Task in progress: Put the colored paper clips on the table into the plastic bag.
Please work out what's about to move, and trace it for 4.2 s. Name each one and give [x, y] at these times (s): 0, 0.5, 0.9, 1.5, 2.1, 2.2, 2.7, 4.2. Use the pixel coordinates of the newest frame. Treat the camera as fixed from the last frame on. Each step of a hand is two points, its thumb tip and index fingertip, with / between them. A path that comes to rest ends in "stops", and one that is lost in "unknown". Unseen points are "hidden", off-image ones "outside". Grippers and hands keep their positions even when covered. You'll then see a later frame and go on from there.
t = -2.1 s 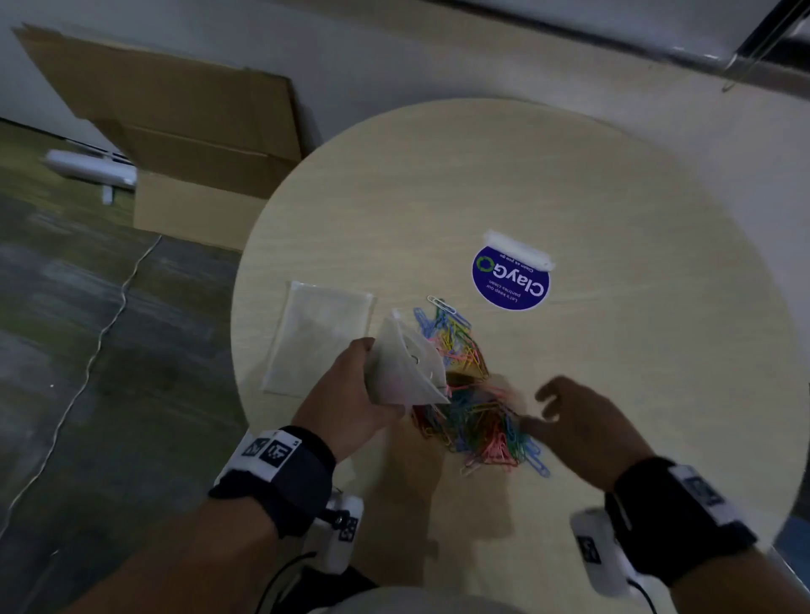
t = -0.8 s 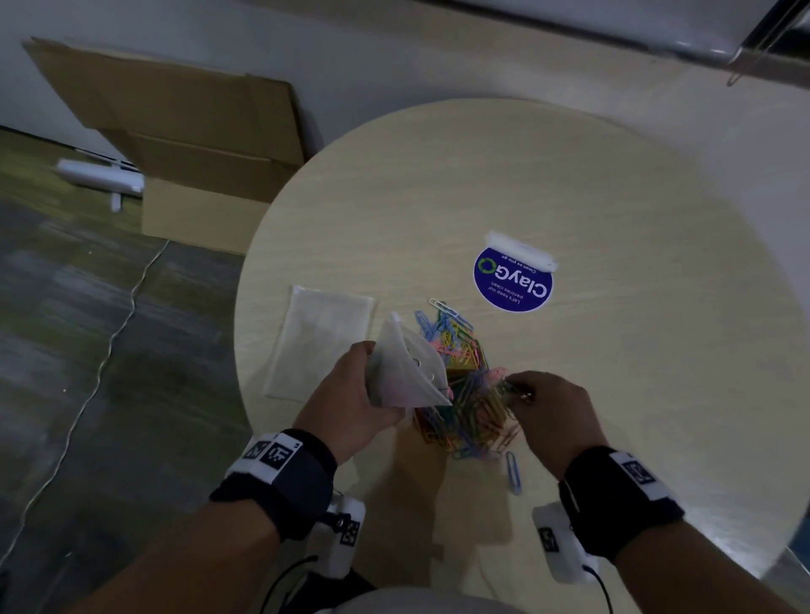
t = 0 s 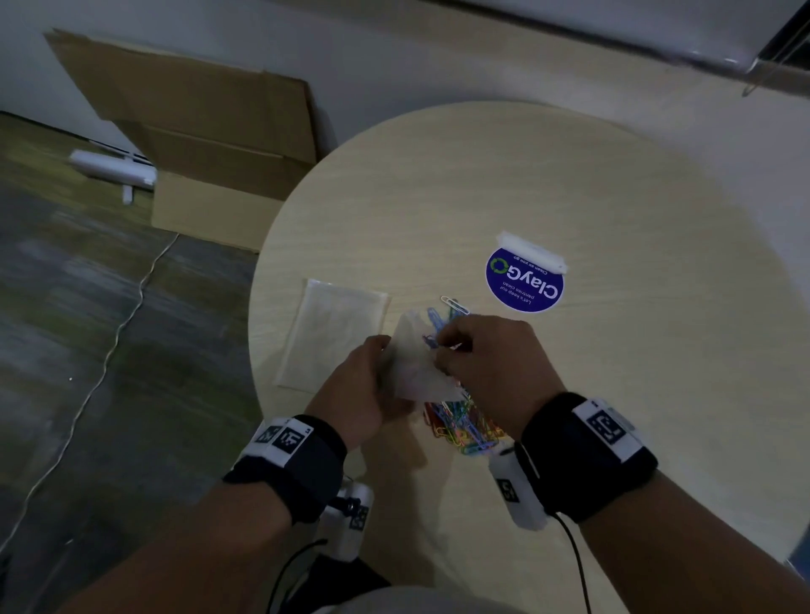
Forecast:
translucent plastic zip bag: [415, 363] [414, 366] [417, 369] [421, 362] [398, 359] [390, 349] [381, 375] [417, 373]
bunch of colored paper clips: [461, 408] [467, 405] [467, 405] [467, 405] [467, 405] [467, 405] [475, 359] [477, 379]
left hand: [421, 404]/[399, 344] [417, 406]/[396, 343] [408, 341]/[389, 355] [408, 329]/[380, 358] [414, 397]/[392, 345] [402, 385]/[386, 346] [376, 401]/[374, 366] [407, 409]/[392, 353]
right hand: [436, 351]/[438, 348] [444, 372]/[455, 378] [435, 369]/[459, 376] [444, 353]/[463, 372] [463, 354]/[460, 371] [471, 392]/[471, 398] [461, 403]/[444, 397] [504, 385]/[500, 385]

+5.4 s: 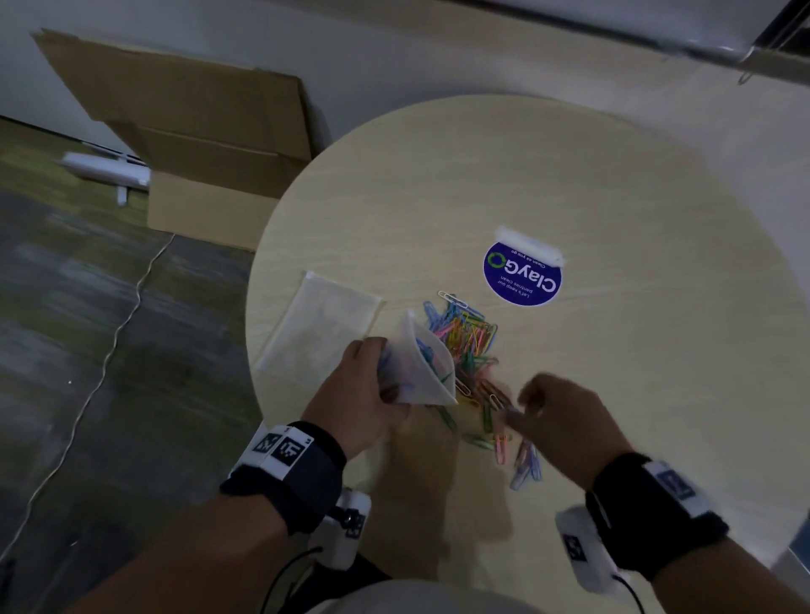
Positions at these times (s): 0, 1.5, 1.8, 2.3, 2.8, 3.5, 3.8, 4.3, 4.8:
bunch of colored paper clips: [475, 373] [471, 353] [457, 355] [464, 351] [464, 351] [458, 339] [463, 344] [436, 350] [454, 339]
left hand: [409, 399]/[390, 357] [410, 395]/[391, 349] [409, 398]/[393, 357] [412, 395]/[390, 346] [408, 397]/[382, 342] [410, 398]/[385, 347] [408, 395]/[385, 348] [414, 400]/[389, 348] [401, 398]/[378, 347]
right hand: [501, 413]/[521, 407] [502, 353]/[499, 351] [471, 354]/[469, 359] [465, 317]/[452, 308] [501, 427]/[505, 429] [468, 388]/[464, 381] [484, 370]/[488, 372] [433, 341]/[434, 348] [468, 311]/[486, 290]

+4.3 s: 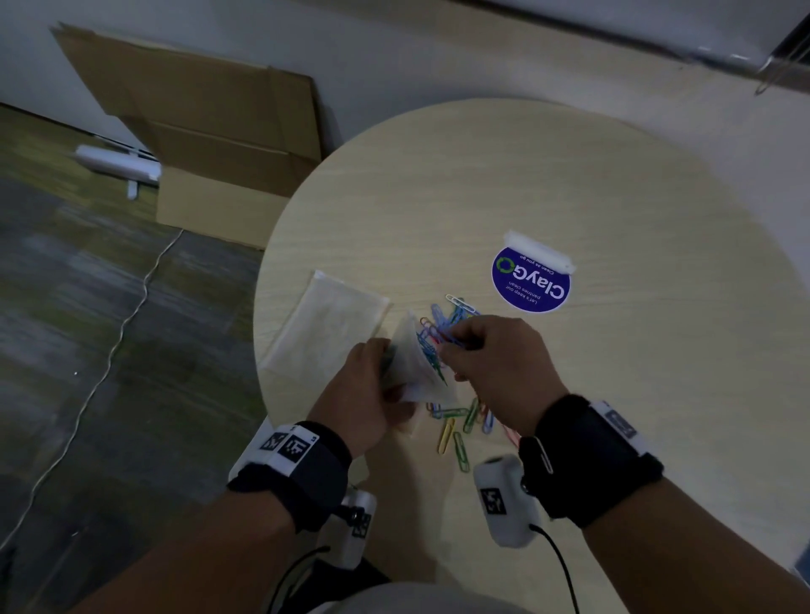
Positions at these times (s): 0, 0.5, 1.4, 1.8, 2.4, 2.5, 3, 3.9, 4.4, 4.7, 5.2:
bunch of colored paper clips: [445, 354] [461, 344] [468, 384] [493, 382] [453, 379] [465, 401] [483, 401] [439, 372] [435, 349] [429, 349] [431, 369]
right hand: [442, 345]/[442, 352] [476, 316]/[494, 295] [480, 370]/[478, 363] [502, 352]/[499, 353] [437, 361]/[440, 354] [445, 350]/[435, 343] [503, 365]/[508, 343] [487, 395]/[486, 395] [453, 349]/[442, 337] [442, 348]/[430, 329] [445, 363]/[419, 359]

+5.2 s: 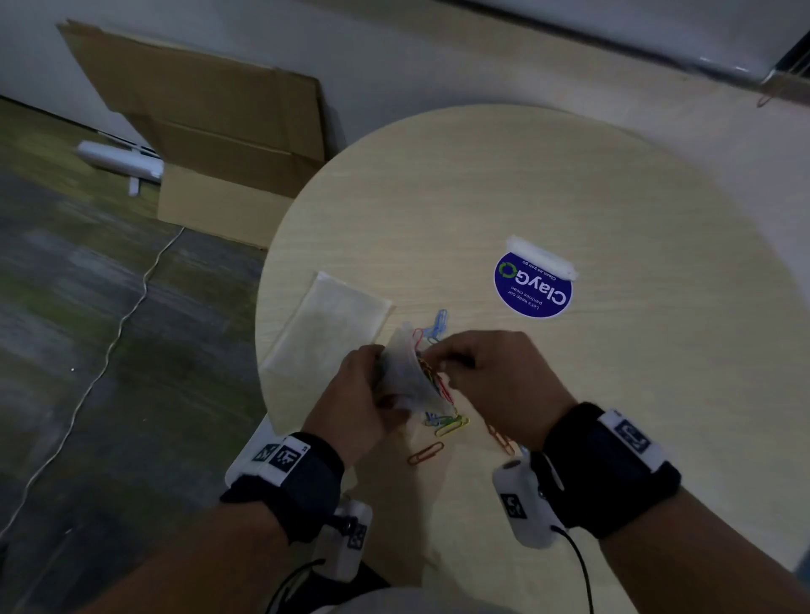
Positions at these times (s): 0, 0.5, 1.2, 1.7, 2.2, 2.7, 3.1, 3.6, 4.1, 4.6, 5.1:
translucent plastic zip bag: [411, 372] [397, 385] [402, 382] [422, 371] [419, 369] [398, 384] [399, 384] [410, 374] [409, 373] [415, 370] [417, 371]
bunch of colored paper clips: [435, 373] [412, 383] [419, 380] [448, 369] [440, 368] [416, 383] [419, 384] [438, 374] [426, 366] [426, 364] [416, 360]
left hand: [411, 404]/[390, 355] [387, 416]/[371, 363] [393, 413]/[376, 362] [417, 398]/[395, 353] [419, 404]/[393, 355] [394, 416]/[379, 368] [391, 417]/[380, 372] [407, 408]/[388, 365] [407, 407]/[387, 366] [408, 412]/[381, 346] [384, 352]/[369, 381]
right hand: [449, 367]/[423, 362] [428, 344]/[428, 324] [462, 395]/[455, 389] [465, 342]/[465, 339] [457, 353]/[443, 344] [508, 450]/[536, 406] [487, 428]/[484, 414] [474, 362]/[461, 356] [449, 346]/[434, 334] [450, 354]/[452, 368] [461, 352]/[468, 362]

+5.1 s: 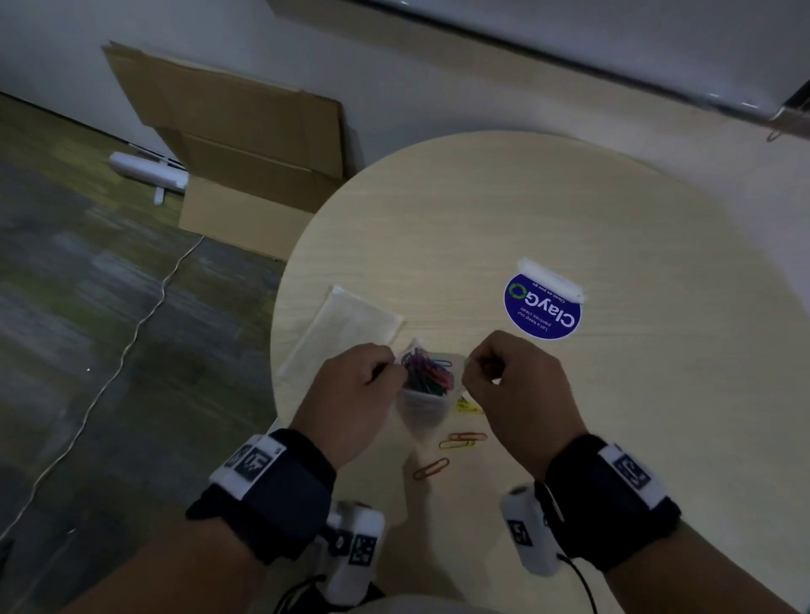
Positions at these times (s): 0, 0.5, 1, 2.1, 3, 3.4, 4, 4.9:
translucent plastic zip bag: [427, 386] [410, 397] [413, 388] [382, 401] [406, 393] [408, 387] [399, 395] [403, 393]
bunch of colored paper clips: [427, 375] [413, 395] [424, 387] [389, 396] [415, 387] [418, 380] [408, 390] [413, 387]
left hand: [396, 366]/[379, 394] [390, 369]/[378, 401] [416, 437]/[394, 361] [396, 443]/[376, 379] [421, 435]/[391, 375] [434, 425]/[404, 382] [416, 437]/[390, 375] [417, 431]/[388, 374]
right hand: [470, 369]/[476, 379] [449, 387]/[456, 396] [467, 394]/[462, 393] [430, 414]/[453, 378] [489, 396]/[488, 393] [431, 390]/[433, 395] [433, 471]/[468, 434] [452, 365]/[458, 357]

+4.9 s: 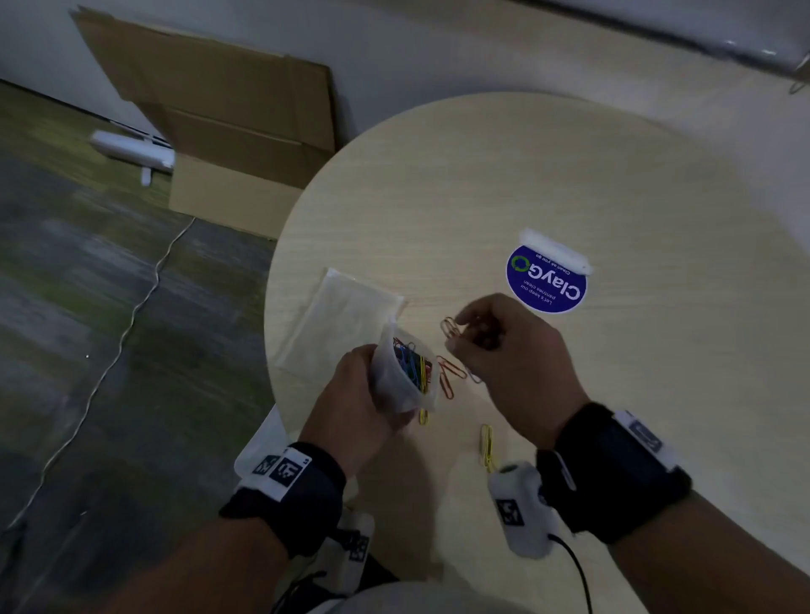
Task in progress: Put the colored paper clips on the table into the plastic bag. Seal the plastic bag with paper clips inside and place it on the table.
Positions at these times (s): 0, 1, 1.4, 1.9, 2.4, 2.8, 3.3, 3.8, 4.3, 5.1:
translucent plastic zip bag: [402, 372] [391, 377] [405, 374] [410, 372] [412, 373] [429, 368] [465, 354] [471, 355] [447, 358] [449, 347]
bunch of colored paper clips: [413, 366] [400, 372] [415, 370] [419, 366] [422, 367] [438, 359] [470, 350] [471, 355] [445, 368] [448, 355]
left hand: [418, 411]/[387, 353] [401, 423]/[374, 356] [417, 416]/[385, 353] [424, 417]/[398, 357] [424, 419]/[397, 356] [454, 409]/[418, 362] [484, 401]/[440, 341] [443, 314]/[443, 321] [429, 313]/[430, 317] [443, 311]/[455, 316]
right hand: [453, 343]/[459, 333] [453, 400]/[457, 397] [471, 372]/[479, 366] [490, 479]/[483, 415] [507, 452]/[503, 445] [463, 367]/[465, 362] [507, 374]/[506, 373] [521, 360]/[519, 358] [509, 354]/[510, 355] [459, 313]/[458, 311]

